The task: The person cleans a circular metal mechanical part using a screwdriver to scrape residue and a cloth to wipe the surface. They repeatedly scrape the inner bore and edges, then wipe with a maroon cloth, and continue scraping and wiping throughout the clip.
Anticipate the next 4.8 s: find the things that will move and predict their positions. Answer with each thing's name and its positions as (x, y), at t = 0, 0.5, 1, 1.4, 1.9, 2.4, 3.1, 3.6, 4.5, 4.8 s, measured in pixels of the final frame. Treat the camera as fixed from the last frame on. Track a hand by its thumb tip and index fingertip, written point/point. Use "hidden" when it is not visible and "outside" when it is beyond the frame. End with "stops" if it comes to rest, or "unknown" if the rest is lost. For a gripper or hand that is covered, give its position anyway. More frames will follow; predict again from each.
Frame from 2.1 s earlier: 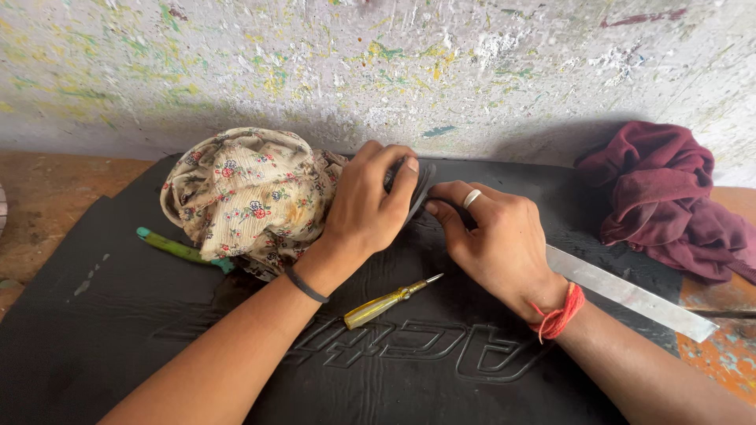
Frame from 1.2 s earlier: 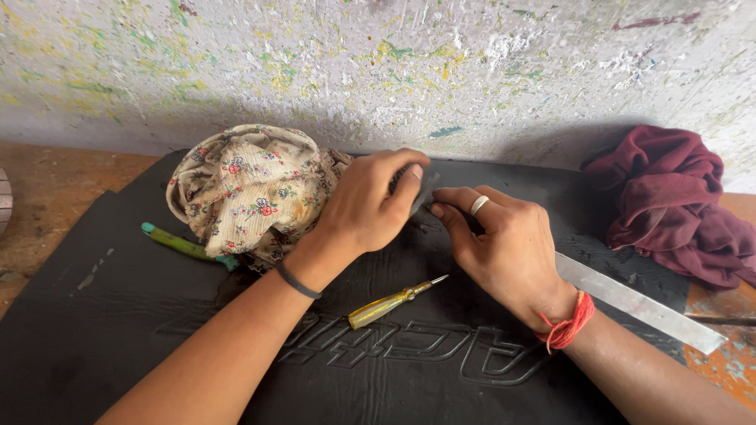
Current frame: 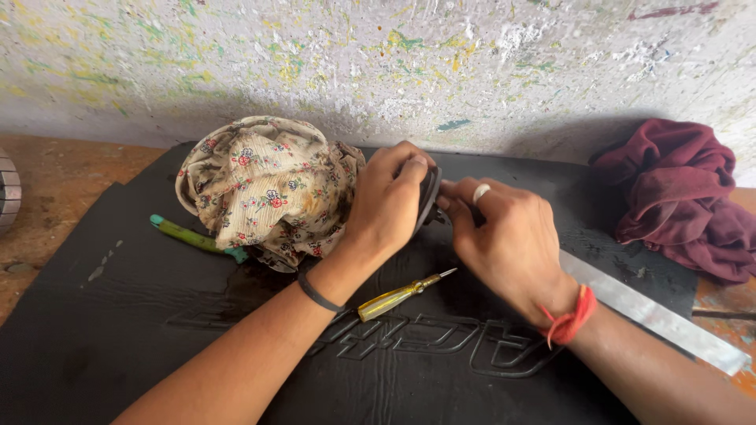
round metal disc: (428, 198) (430, 200) (401, 190) (398, 207) stops
dark gear with hollow shaft: hidden hidden (412, 195) (366, 200) stops
maroon cloth: (673, 197) (673, 197) (673, 197) (694, 140) (655, 185) (485, 203) (544, 245) (514, 245) (494, 253) (609, 208)
long flat steel blade: (602, 287) (616, 278) (679, 283) (625, 304) stops
left hand: (420, 157)/(426, 167) (417, 161)/(433, 165) (377, 124)/(403, 134) (303, 76)/(383, 78) (305, 72)/(412, 53) (394, 138)/(471, 176) (552, 328)/(513, 285) (429, 157)/(501, 215) (472, 199)/(540, 176) (381, 236)/(413, 151)
right hand: (450, 199)/(441, 187) (452, 203)/(446, 197) (494, 208)/(503, 202) (588, 201)/(638, 131) (682, 134)/(686, 122) (396, 284)/(411, 187) (582, 169)/(536, 198) (436, 254)/(462, 184) (488, 210)/(524, 187) (620, 133)/(673, 97)

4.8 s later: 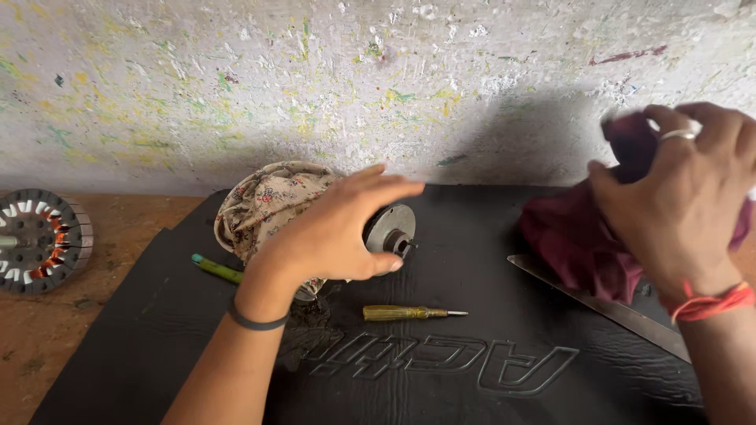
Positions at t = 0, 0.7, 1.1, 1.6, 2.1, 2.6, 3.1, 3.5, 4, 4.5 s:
round metal disc: (392, 234) (431, 228) (425, 231) (412, 230) (412, 227) (417, 228) (422, 230) stops
dark gear with hollow shaft: (376, 230) (429, 222) (426, 226) (410, 224) (410, 221) (415, 222) (421, 224) stops
yellow screwdriver: (410, 313) (412, 326) (547, 218) (490, 227) (487, 247) (474, 251) (476, 260) (486, 267) (485, 247) (487, 248)
left hand: (393, 266)/(416, 190) (434, 242)/(434, 209) (422, 236)/(442, 216) (422, 188)/(423, 207) (418, 207)/(428, 205) (412, 201)/(429, 200) (416, 203)/(432, 202) stops
right hand: (599, 164)/(637, 132) (446, 349)/(443, 334) (502, 231)/(505, 217) (441, 235)/(447, 231) (452, 245)/(449, 232) (446, 246)/(451, 238) (445, 252)/(450, 243) (453, 250)/(461, 248) (453, 239)/(456, 237) (453, 240)/(456, 239)

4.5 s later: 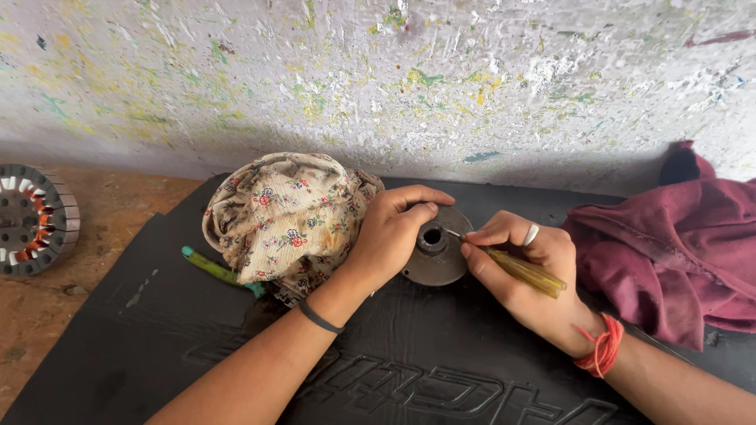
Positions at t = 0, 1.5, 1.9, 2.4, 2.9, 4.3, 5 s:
yellow screwdriver: (510, 263) (511, 296) (507, 275) (513, 278) (500, 289) (511, 286) (499, 278)
left hand: (432, 207)/(451, 204) (428, 267)/(443, 230) (431, 266)/(448, 228) (445, 263)/(423, 230) (434, 268)/(443, 227) (439, 264)/(450, 229) (432, 265)/(440, 229)
right hand: (470, 251)/(473, 250) (466, 263)/(479, 262) (469, 263)/(479, 262) (472, 262)/(479, 256) (465, 265)/(474, 262) stops

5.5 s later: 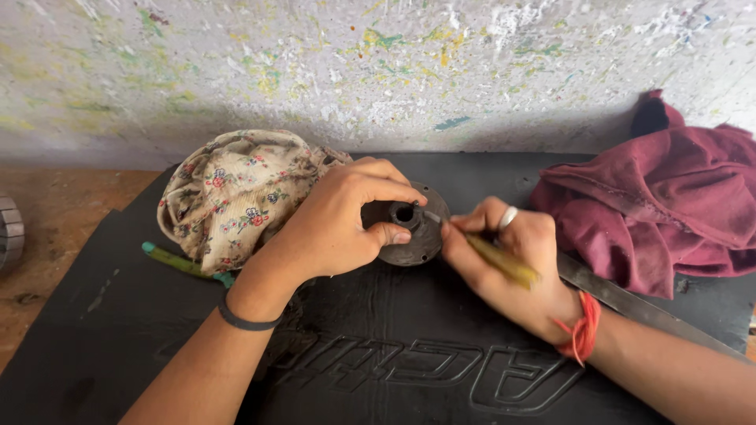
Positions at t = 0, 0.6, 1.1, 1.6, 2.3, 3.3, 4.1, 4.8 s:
round metal disc: (406, 223) (407, 224) (404, 229) (406, 218) (415, 219) (406, 215) (376, 241) (409, 223)
dark gear with hollow shaft: (404, 215) (405, 215) (398, 224) (407, 207) (415, 210) (404, 205) (376, 235) (410, 216)
yellow screwdriver: (486, 248) (492, 257) (456, 272) (489, 312) (489, 312) (489, 312) (435, 214) (462, 193)
maroon cloth: (650, 201) (650, 201) (650, 201) (614, 213) (548, 227) (592, 222) stops
left hand: (409, 242)/(420, 202) (403, 241)/(423, 202) (409, 293)/(404, 181) (412, 264)/(408, 164) (421, 268)/(409, 158) (413, 262)/(395, 147) (340, 282)/(335, 246) (379, 221)/(381, 196)
right hand: (442, 234)/(454, 237) (450, 232)/(460, 237) (462, 263)/(440, 230) (520, 214)/(503, 196) (455, 256)/(431, 241) (556, 350)/(501, 327) (415, 236)/(435, 254) (444, 209)/(461, 226)

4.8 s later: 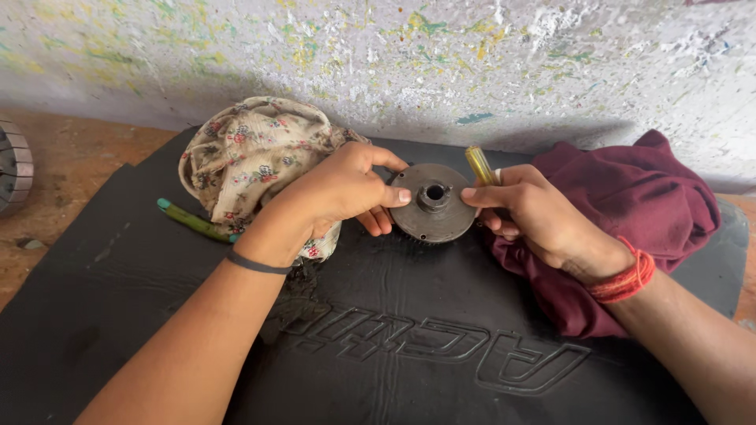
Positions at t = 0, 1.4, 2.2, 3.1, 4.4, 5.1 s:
round metal disc: (432, 202) (436, 207) (436, 204) (439, 195) (327, 88) (331, 108)
dark gear with hollow shaft: (435, 195) (437, 201) (436, 201) (437, 196) (425, 214) (425, 217)
yellow screwdriver: (486, 179) (481, 177) (492, 174) (496, 169) (452, 343) (501, 388)
left hand: (405, 196)/(406, 173) (430, 183)/(415, 188) (432, 195)/(404, 174) (432, 188)/(413, 177) (247, 42)/(377, 52) (266, 60)/(371, 81)
right hand: (469, 192)/(484, 210) (463, 183)/(480, 218) (455, 189)/(482, 208) (457, 191)/(473, 209) (450, 380)/(444, 317) (429, 255)/(445, 129)

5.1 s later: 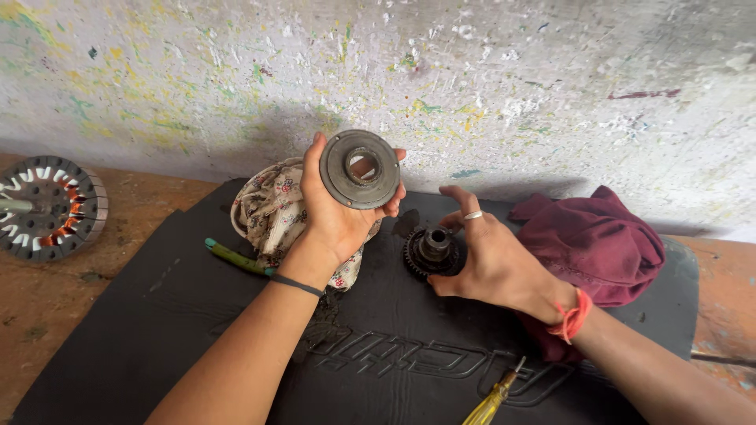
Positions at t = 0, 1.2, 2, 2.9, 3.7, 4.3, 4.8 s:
round metal disc: (360, 169) (417, 211) (431, 228) (438, 232) (438, 230) (439, 234) (426, 224)
dark gear with hollow shaft: (433, 251) (667, 266) stops
maroon cloth: (587, 250) (587, 250) (569, 251) (559, 257) stops
left hand: (315, 135)/(390, 150) (393, 175)/(450, 201) (411, 182)/(454, 217) (417, 182)/(459, 218) (419, 185)/(459, 216) (424, 190)/(457, 215) (403, 184)/(446, 203)
right hand: (435, 284)/(446, 185) (607, 264)/(637, 242) (475, 238)/(442, 206) (462, 214)/(451, 200) (476, 223)/(466, 212) (465, 234)/(448, 212) (460, 251)/(442, 235)

